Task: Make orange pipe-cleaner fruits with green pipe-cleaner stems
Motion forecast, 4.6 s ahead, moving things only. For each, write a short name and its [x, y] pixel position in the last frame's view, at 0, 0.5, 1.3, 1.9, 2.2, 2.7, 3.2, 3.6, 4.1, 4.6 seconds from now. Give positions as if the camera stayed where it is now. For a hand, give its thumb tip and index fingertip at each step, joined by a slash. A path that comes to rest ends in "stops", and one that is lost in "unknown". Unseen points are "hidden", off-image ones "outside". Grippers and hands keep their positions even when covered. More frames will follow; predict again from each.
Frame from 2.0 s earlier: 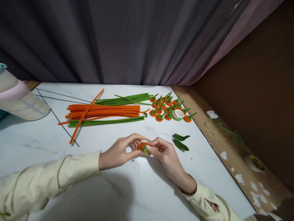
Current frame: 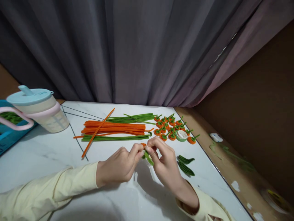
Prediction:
orange pipe-cleaner fruit with green stem: [145, 149] [147, 148] [144, 153] [143, 149] [144, 149] [144, 149] [147, 151] [144, 146] [148, 140] [146, 146]
left hand: [140, 156]/[144, 155] [143, 150]/[141, 149] [141, 157]/[145, 148] [146, 144]/[148, 143] [147, 145]/[149, 144] [144, 146]/[148, 146] [145, 151]/[150, 148] [146, 147]/[144, 143] [140, 141]/[144, 138] [142, 147]/[143, 148]
right hand: [149, 145]/[150, 155] [155, 146]/[156, 156] [153, 149]/[153, 161] [145, 145]/[148, 153] [146, 144]/[149, 152] [146, 147]/[149, 153] [150, 150]/[151, 153] [146, 157]/[151, 149] [152, 145]/[146, 138] [148, 145]/[148, 142]

